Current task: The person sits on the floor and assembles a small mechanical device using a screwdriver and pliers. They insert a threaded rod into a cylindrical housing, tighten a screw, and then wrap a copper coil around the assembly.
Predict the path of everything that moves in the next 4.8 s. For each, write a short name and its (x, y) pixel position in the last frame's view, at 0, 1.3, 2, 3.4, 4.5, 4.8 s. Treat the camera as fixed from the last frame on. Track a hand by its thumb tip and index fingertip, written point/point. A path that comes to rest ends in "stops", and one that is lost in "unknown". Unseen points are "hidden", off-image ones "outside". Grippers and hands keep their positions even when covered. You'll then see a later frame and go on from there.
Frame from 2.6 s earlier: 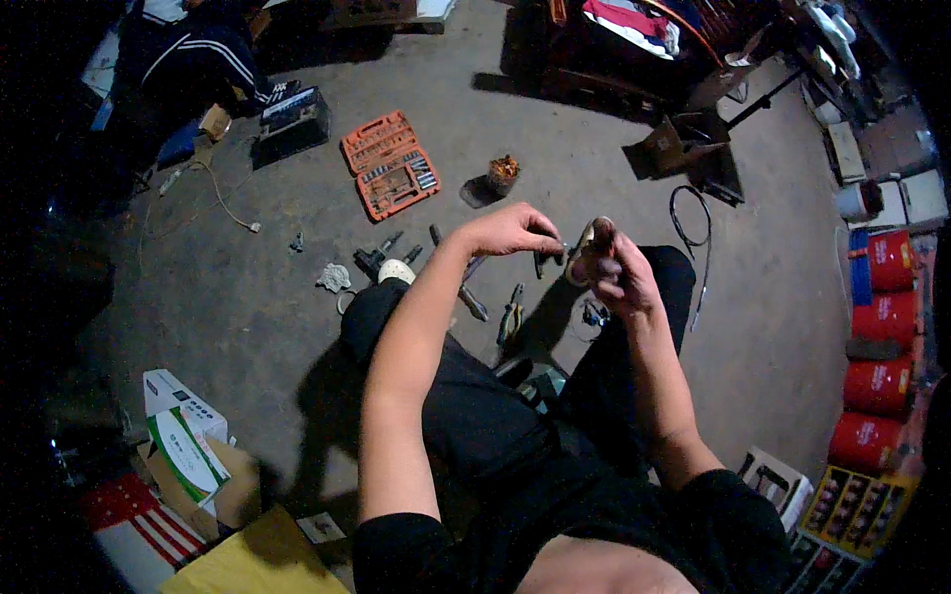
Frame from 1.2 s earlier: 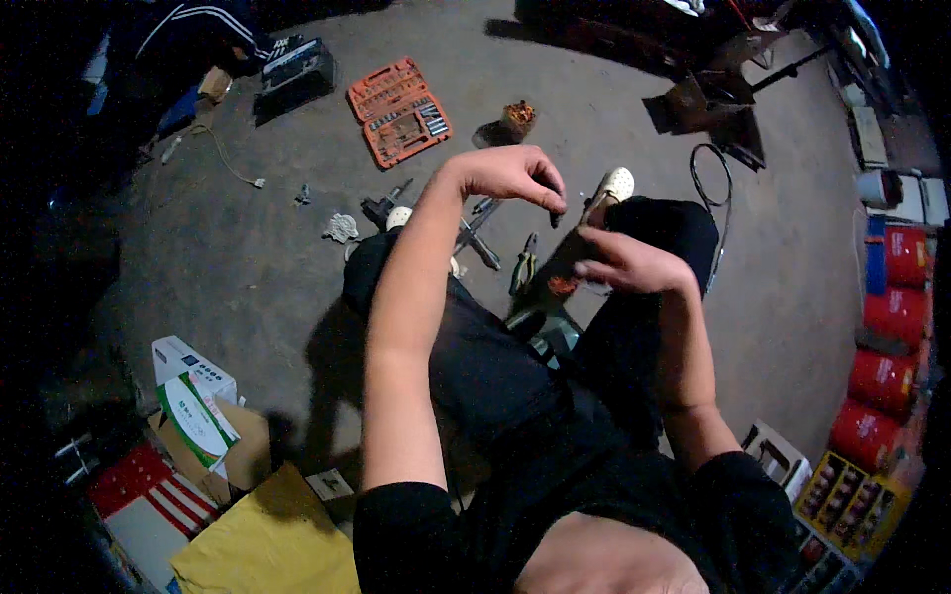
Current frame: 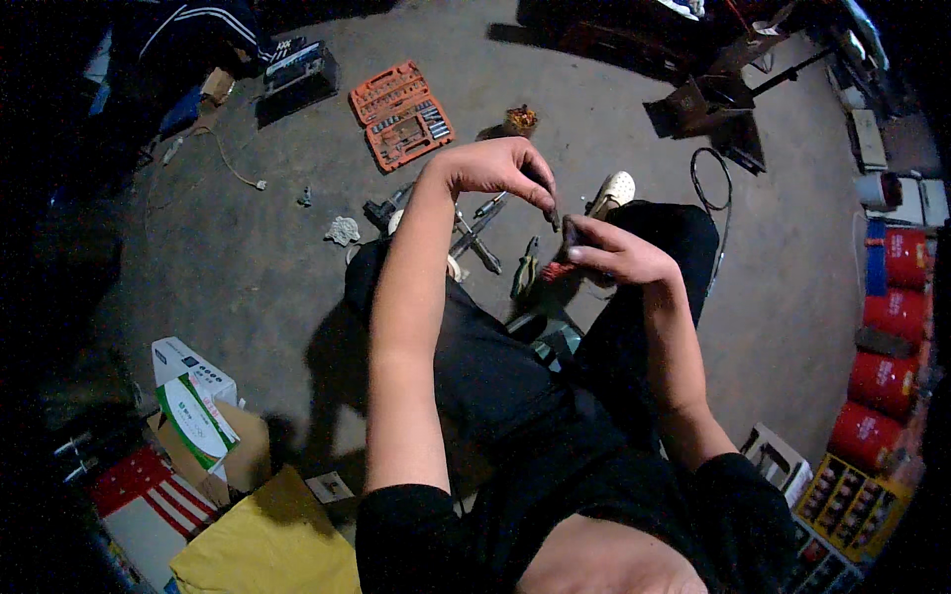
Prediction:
copper wire bundle: (556, 270) (621, 197) (598, 273) (636, 254) (575, 269) (577, 263)
left hand: (551, 206)/(549, 207) (576, 227)/(575, 226) (571, 199)/(572, 197) (578, 215)/(577, 214) stops
right hand: (575, 243)/(570, 232) (635, 198)/(619, 197) (621, 248)/(621, 242) (630, 232)/(618, 222) (609, 228)/(610, 222) (606, 227)/(607, 219)

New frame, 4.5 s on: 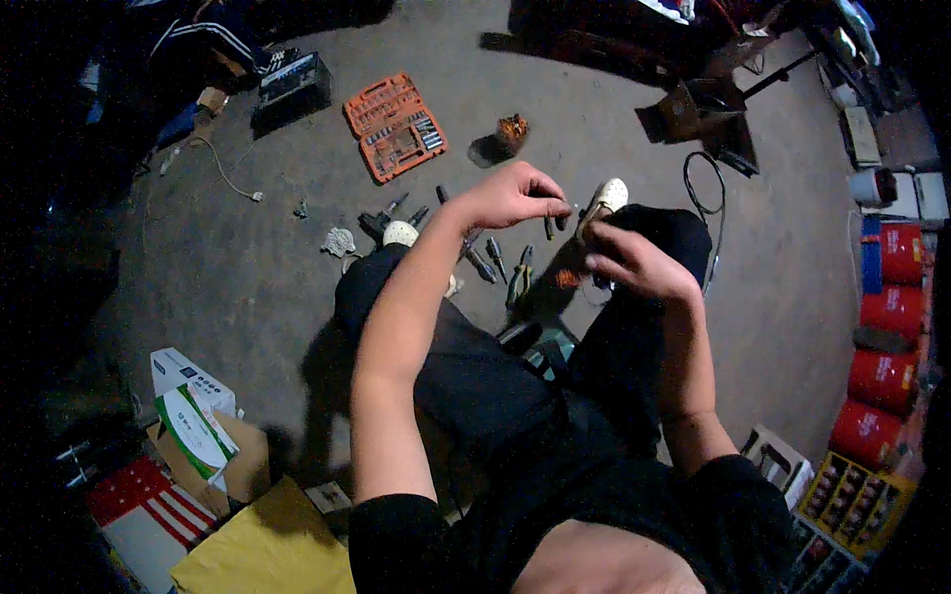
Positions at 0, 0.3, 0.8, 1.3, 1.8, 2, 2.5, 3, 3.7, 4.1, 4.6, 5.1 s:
copper wire bundle: (568, 278) (570, 272) (594, 199) (570, 237) (602, 193) (571, 243) (606, 182) (587, 198) (586, 172) (586, 171) (596, 181) (578, 156)
left hand: (567, 216)/(567, 216) (566, 221)/(567, 217) (571, 230)/(569, 231) (559, 199)/(559, 201) (568, 228)/(575, 220) (564, 211)/(566, 203) (584, 210)/(585, 206) (571, 201)/(568, 187) (568, 182)/(573, 161) (565, 181)/(567, 162) (575, 192)/(587, 169) (561, 169)/(569, 155)
right hand: (600, 237)/(602, 231) (598, 235)/(599, 227) (607, 205)/(610, 204) (600, 219)/(602, 215) (626, 184)/(614, 194) (593, 210)/(593, 217) (631, 174)/(619, 187) (593, 184)/(604, 189) (649, 160)/(593, 168) (601, 183)/(596, 177) (609, 185)/(602, 186) (596, 188)/(595, 178)

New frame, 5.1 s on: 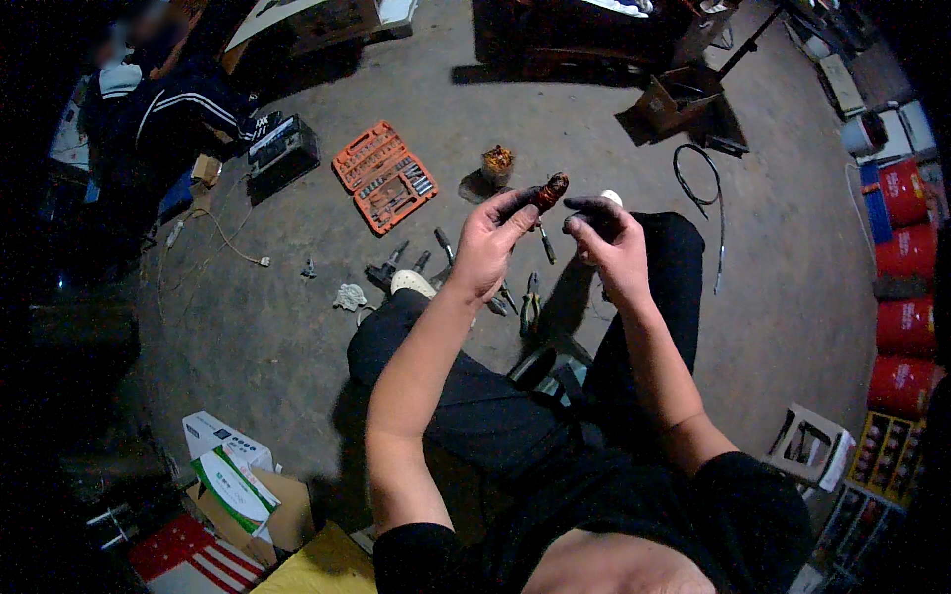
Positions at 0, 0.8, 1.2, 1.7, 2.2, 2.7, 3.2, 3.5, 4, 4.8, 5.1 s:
copper wire bundle: (548, 193) (553, 199) (572, 211) (569, 215) (557, 212) (556, 249) (527, 214) (509, 161) (492, 133) hidden hidden
left hand: (534, 210)/(541, 194) (530, 212)/(544, 197) (543, 224)/(559, 199) (539, 235)/(567, 207) (546, 223)/(546, 203) (557, 259)/(554, 240) (482, 247)/(457, 221) (485, 264)/(466, 240) (533, 336)/(528, 334) (568, 347)/(560, 342) (569, 357)/(559, 350)
right hand: (571, 223)/(571, 210) (564, 219)/(564, 216) (578, 215)/(568, 218) (586, 205)/(575, 213) (586, 220)/(592, 218) (582, 246)/(581, 252) (539, 221)/(533, 232) (522, 166)/(518, 183) (404, 298)/(396, 281) (484, 551)/(465, 552) (499, 522)/(456, 518)

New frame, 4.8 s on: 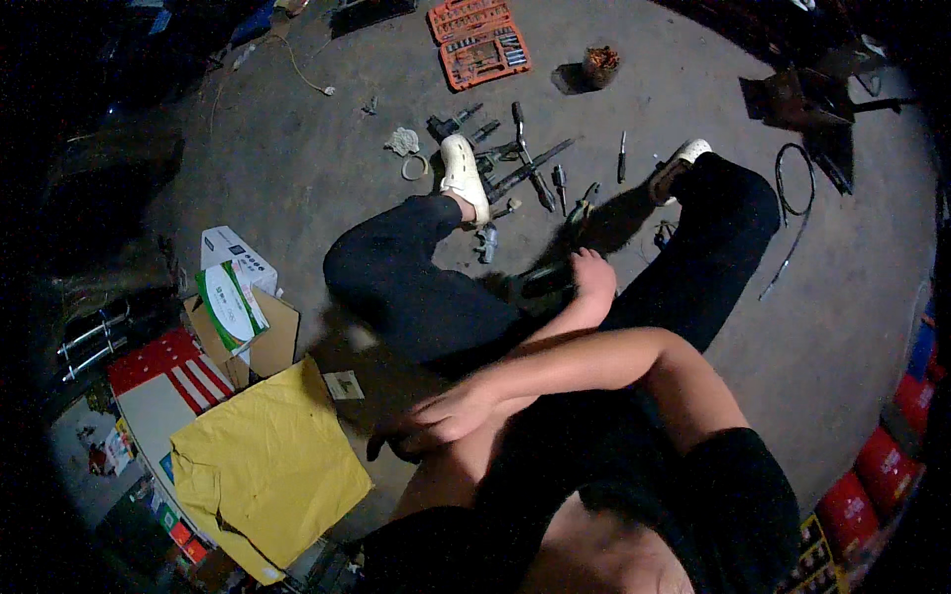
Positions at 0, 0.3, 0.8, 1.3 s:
right hand: (422, 437)/(405, 430) (445, 414)/(408, 392) (477, 424)/(420, 383) (498, 409)/(437, 368)

